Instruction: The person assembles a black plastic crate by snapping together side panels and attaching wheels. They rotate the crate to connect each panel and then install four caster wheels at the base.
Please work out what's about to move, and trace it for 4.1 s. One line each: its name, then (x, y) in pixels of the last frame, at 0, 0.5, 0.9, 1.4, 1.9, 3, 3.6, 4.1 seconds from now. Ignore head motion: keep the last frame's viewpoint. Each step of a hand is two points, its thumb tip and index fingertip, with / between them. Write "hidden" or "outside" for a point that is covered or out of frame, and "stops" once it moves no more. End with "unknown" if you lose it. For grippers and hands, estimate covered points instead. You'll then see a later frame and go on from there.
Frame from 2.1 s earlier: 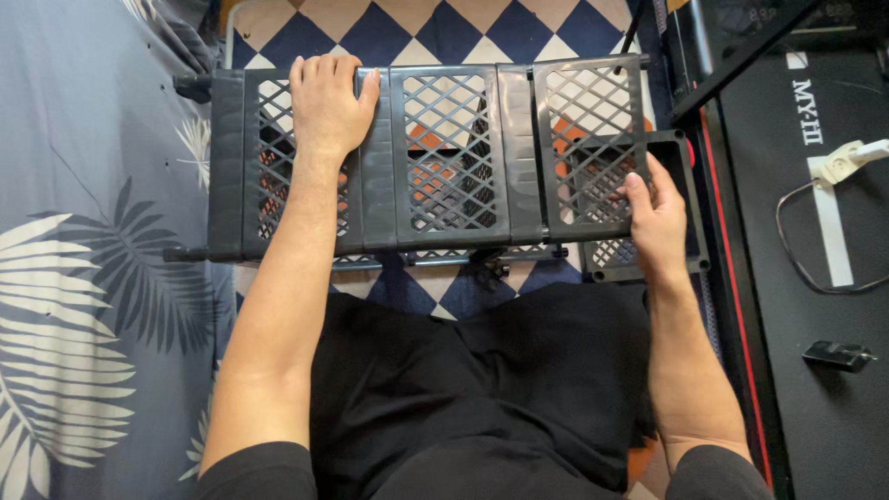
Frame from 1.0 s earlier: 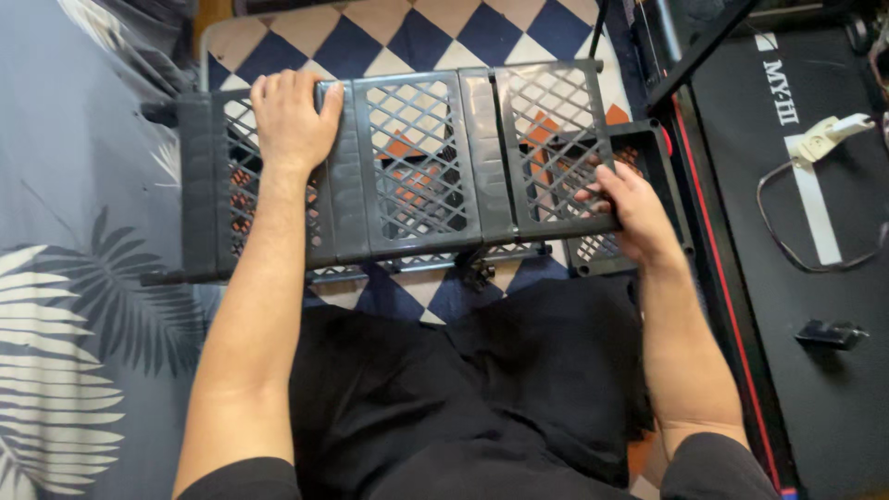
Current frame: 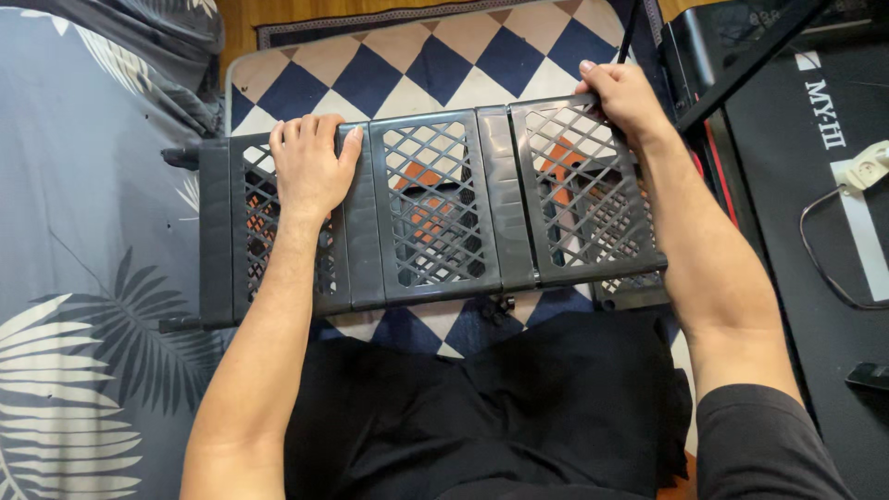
black lattice side panel: (586, 189) (573, 185) (570, 185) (568, 189) (576, 185) (587, 189) (574, 182) (567, 180)
right hand: (584, 67)/(579, 95) (652, 127)/(634, 126) (640, 233)/(625, 220) (640, 244)/(628, 225) (690, 167)/(649, 167) (582, 63)/(580, 93) (695, 171)/(656, 158) (647, 201)/(628, 177)

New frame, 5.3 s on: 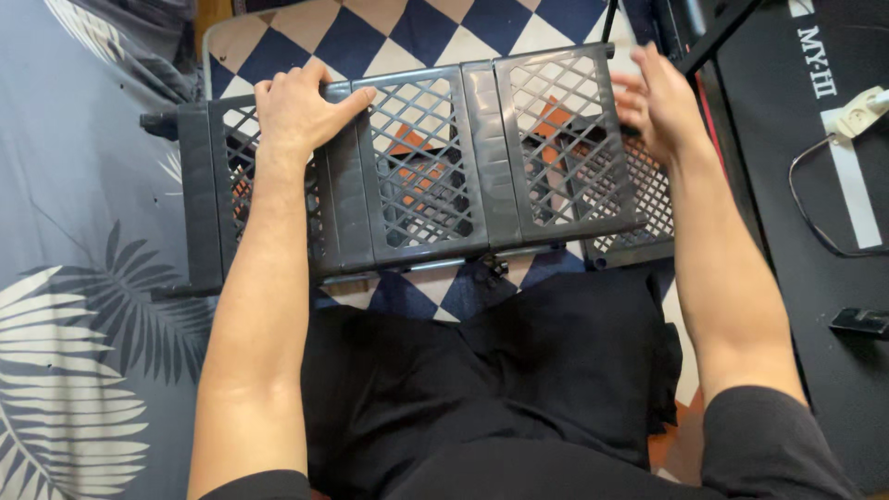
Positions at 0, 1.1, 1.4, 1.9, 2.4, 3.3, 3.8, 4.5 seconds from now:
black plastic tiered cart: (400, 174) (404, 177) (398, 173) (401, 172) (402, 178) (422, 167) (463, 151) (393, 164)
black lattice side panel: (565, 143) (570, 154) (564, 150) (555, 142) (555, 143) (609, 79) hidden hidden
left hand: (374, 99)/(333, 94) (387, 87)/(350, 89) (360, 83)/(332, 65) (378, 208)/(331, 158) (358, 209)/(321, 175) (219, 232)/(223, 241) (260, 242)/(276, 247) (303, 251)/(311, 248)
right hand: (651, 46)/(626, 52) (567, 29)/(564, 53) (607, 89)/(617, 66) (592, 172)/(588, 168) (617, 156)/(592, 158) (494, 243)/(503, 223) (436, 261)/(404, 228) (342, 275)/(298, 247)

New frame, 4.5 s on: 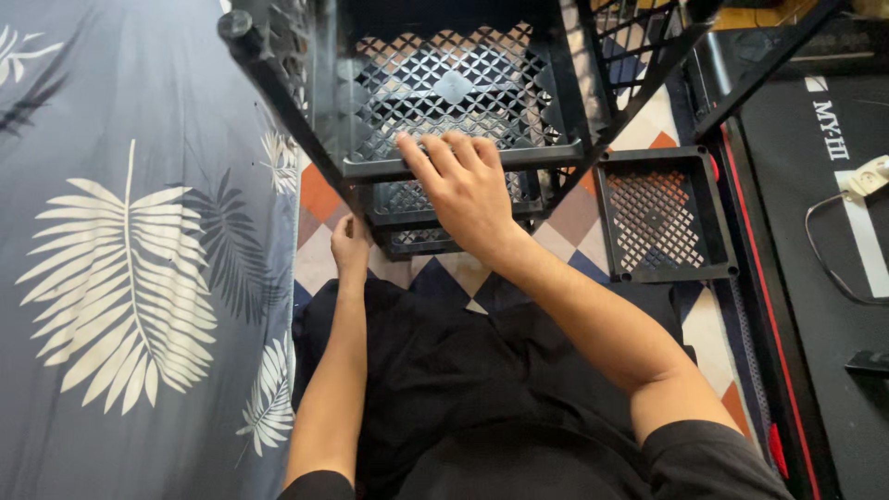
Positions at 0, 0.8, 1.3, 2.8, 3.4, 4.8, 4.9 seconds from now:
black plastic tiered cart: (456, 125) (427, 129) (426, 103) (488, 112) (499, 126) (422, 157) (422, 157)
black square mesh tray: (664, 215) (664, 215) (664, 215) (664, 215) (664, 215) (654, 187) (650, 178)
left hand: (357, 214)/(363, 215) (329, 149)/(268, 121) (281, 41)/(247, 11) (341, 114)/(325, 76) (428, 216)/(381, 174) outside outside
right hand: (421, 173)/(399, 133) (581, 139)/(570, 105) (478, 214)/(511, 160) (451, 214)/(451, 202) (581, 145)/(599, 118) (615, 217)/(637, 211) (627, 218)/(647, 214)

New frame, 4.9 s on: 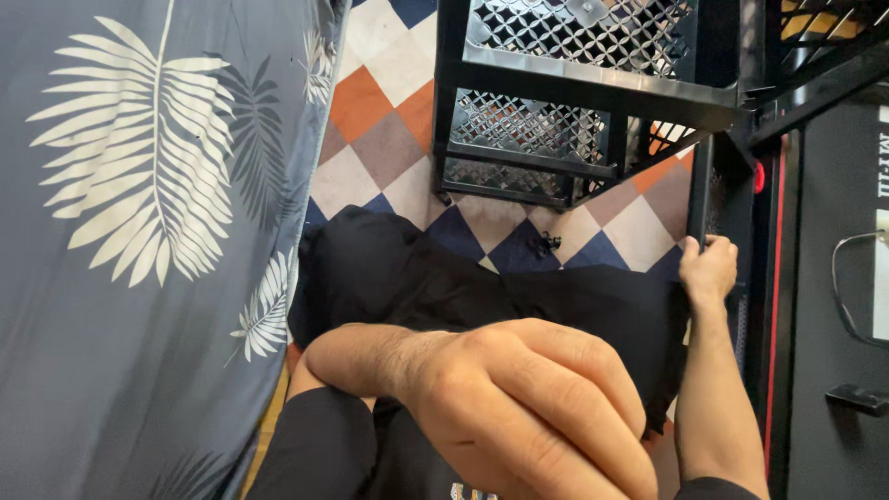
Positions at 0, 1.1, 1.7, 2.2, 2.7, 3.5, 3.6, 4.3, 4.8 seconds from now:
black plastic tiered cart: (567, 90) (567, 90) (645, 67) (641, 67) (601, 73) (622, 77) (623, 77) (661, 74) (650, 75)
black square mesh tray: (722, 201) hidden outside outside outside outside outside outside outside
right hand: (688, 235)/(710, 237) outside outside outside outside outside outside outside outside

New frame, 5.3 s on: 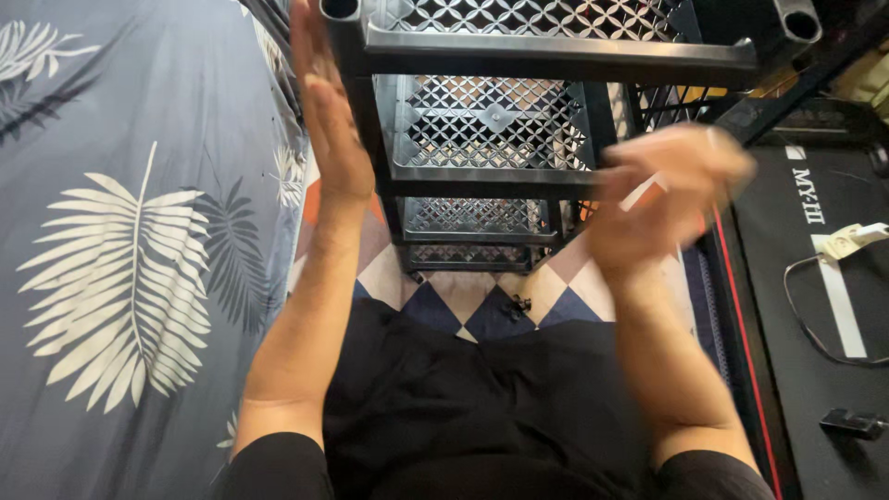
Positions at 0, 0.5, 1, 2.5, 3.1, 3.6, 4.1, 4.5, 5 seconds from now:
black plastic tiered cart: (503, 139) (561, 129) (517, 127) (521, 121) (507, 128) (505, 135) (506, 120) (508, 112) (518, 119)
black square mesh tray: (556, 21) (630, 1) outside outside outside outside outside outside outside
left hand: (311, 89)/(315, 22) (366, 143)/(384, 105) outside (315, 19)/outside (305, 37)/(384, 3) (321, 39)/(385, 19) (324, 19)/outside (325, 15)/outside (350, 34)/outside
right hand: (609, 168)/(632, 147) (406, 152)/(413, 121) (546, 193)/(523, 140) (788, 110)/(711, 46) (783, 109)/(706, 43) (748, 104)/(680, 40) (751, 69)/(697, 33) (751, 79)/(701, 47) (759, 92)/(709, 47)

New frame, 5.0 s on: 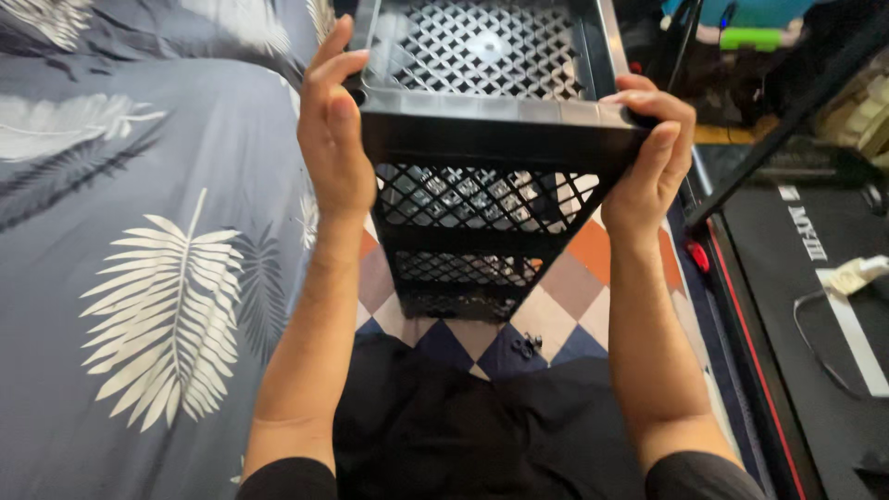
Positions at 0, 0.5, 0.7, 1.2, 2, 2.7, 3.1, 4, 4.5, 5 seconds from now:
black plastic tiered cart: (483, 164) (492, 157) (508, 153) (518, 164) (496, 145) (521, 155) (522, 163) (515, 156) (507, 149) (503, 148)
black square mesh tray: (489, 49) (514, 53) (510, 40) (519, 56) (514, 31) (520, 44) (522, 50) (520, 70) (518, 48) (514, 56)
left hand: (345, 106)/(360, 69) (412, 186)/(374, 148) (378, 137)/(352, 93) (454, 218)/(407, 168) (384, 121)/(349, 88) (479, 142)/(460, 78) (429, 105)/(443, 73) (409, 64)/(377, 15) (395, 47)/(422, 44) (384, 51)/(405, 42)
right hand: (672, 134)/(634, 101) (576, 168)/(583, 122) (477, 206)/(487, 152) (641, 143)/(629, 129) (589, 198)/(594, 186) (694, 38)/(683, 26) (693, 23)/(669, 24) (699, 39)/(656, 26) (686, 31)/(623, 39) (672, 41)/(628, 50)

